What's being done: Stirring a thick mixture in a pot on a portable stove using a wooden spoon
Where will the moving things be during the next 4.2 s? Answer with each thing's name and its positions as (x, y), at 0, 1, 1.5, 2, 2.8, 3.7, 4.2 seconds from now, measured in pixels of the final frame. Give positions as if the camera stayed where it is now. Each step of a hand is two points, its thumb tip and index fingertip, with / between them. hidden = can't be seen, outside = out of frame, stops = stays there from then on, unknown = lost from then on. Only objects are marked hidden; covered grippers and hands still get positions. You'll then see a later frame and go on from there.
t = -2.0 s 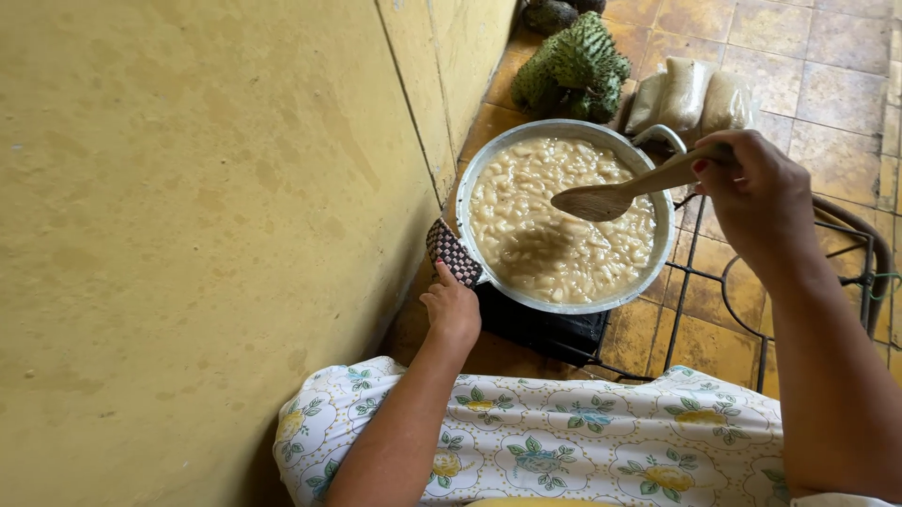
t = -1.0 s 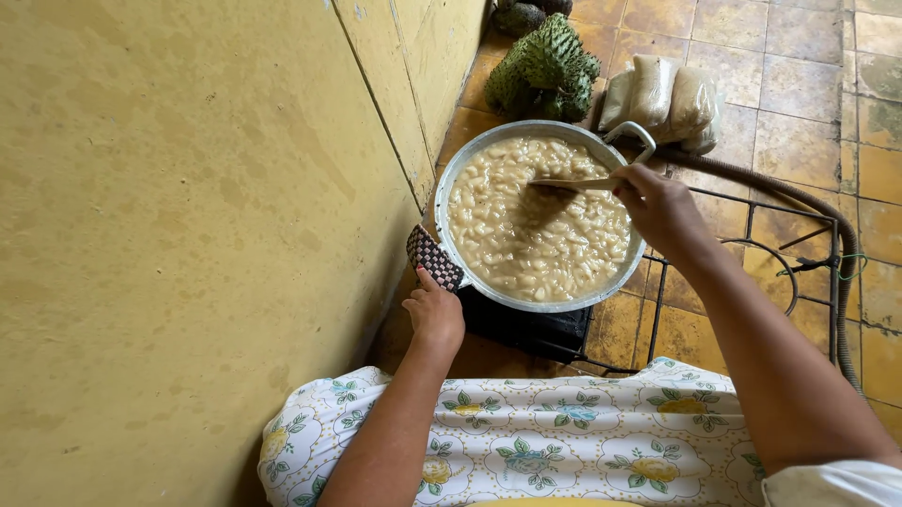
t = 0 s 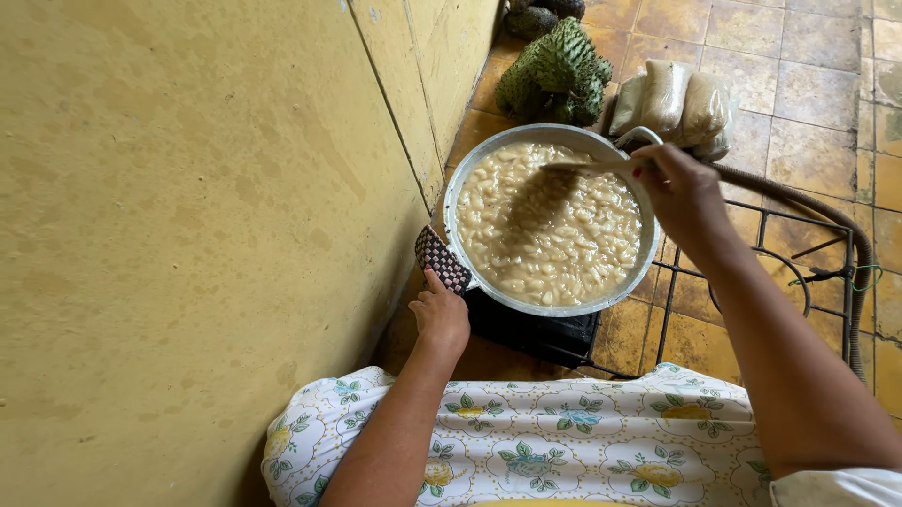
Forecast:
wooden spoon: (599, 169) (547, 180) (536, 186) (529, 211) (566, 233) (620, 237) (616, 238)
right hand: (639, 170)/(632, 160) (591, 177)/(587, 167) (585, 185)/(580, 174) (564, 212)/(559, 201) (613, 222)/(613, 199) (658, 214)/(660, 212) (658, 217)/(654, 207)

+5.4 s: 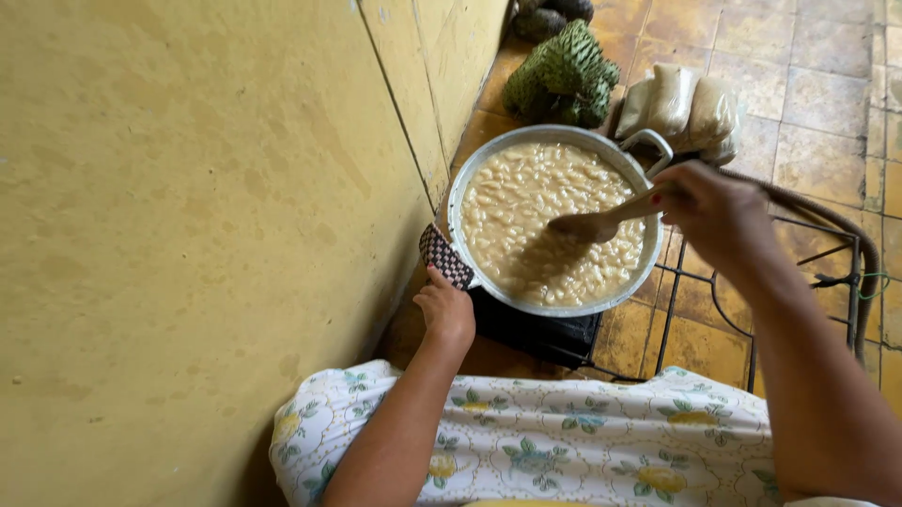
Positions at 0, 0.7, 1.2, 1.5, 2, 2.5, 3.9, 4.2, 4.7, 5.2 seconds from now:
wooden spoon: (620, 214) (568, 225) (583, 218) (599, 200) (572, 204) (580, 211) (606, 199) (600, 200) (653, 210) (617, 200)
left hand: (453, 304)/(437, 287) (453, 295)/(438, 280) (454, 311)/(440, 293) (455, 311)/(441, 294) (455, 313)/(442, 296) (451, 297)/(440, 285) (451, 299)/(439, 284) (452, 298)/(441, 289) (450, 289)/(430, 272) (446, 280)/(426, 270)
right hand: (668, 189)/(659, 185) (611, 219)/(605, 214) (623, 205)/(621, 209) (652, 186)/(649, 170) (620, 195)/(617, 182) (619, 203)/(610, 182) (661, 213)/(655, 209) (637, 203)/(648, 233) (689, 235)/(686, 236) (673, 226)/(680, 231)

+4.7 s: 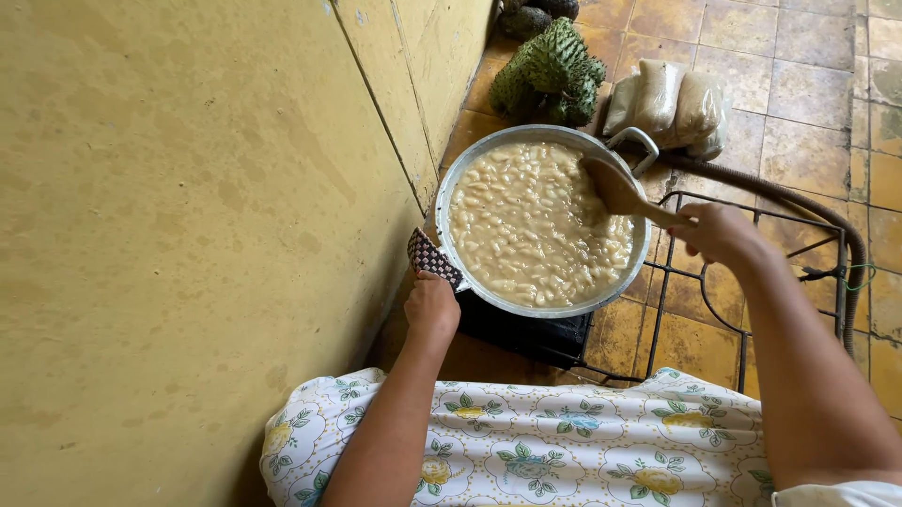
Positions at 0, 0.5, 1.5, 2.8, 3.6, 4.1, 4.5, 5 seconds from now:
wooden spoon: (638, 207) (603, 199) (570, 219) (553, 239) (596, 228) (648, 211) (579, 215) (671, 223)
right hand: (674, 232)/(672, 232) (658, 223)/(665, 228) (628, 242)/(637, 245) (578, 268)/(581, 275) (641, 247)/(654, 255) (697, 225)/(701, 231) (627, 231)/(632, 214) (715, 246)/(730, 255)

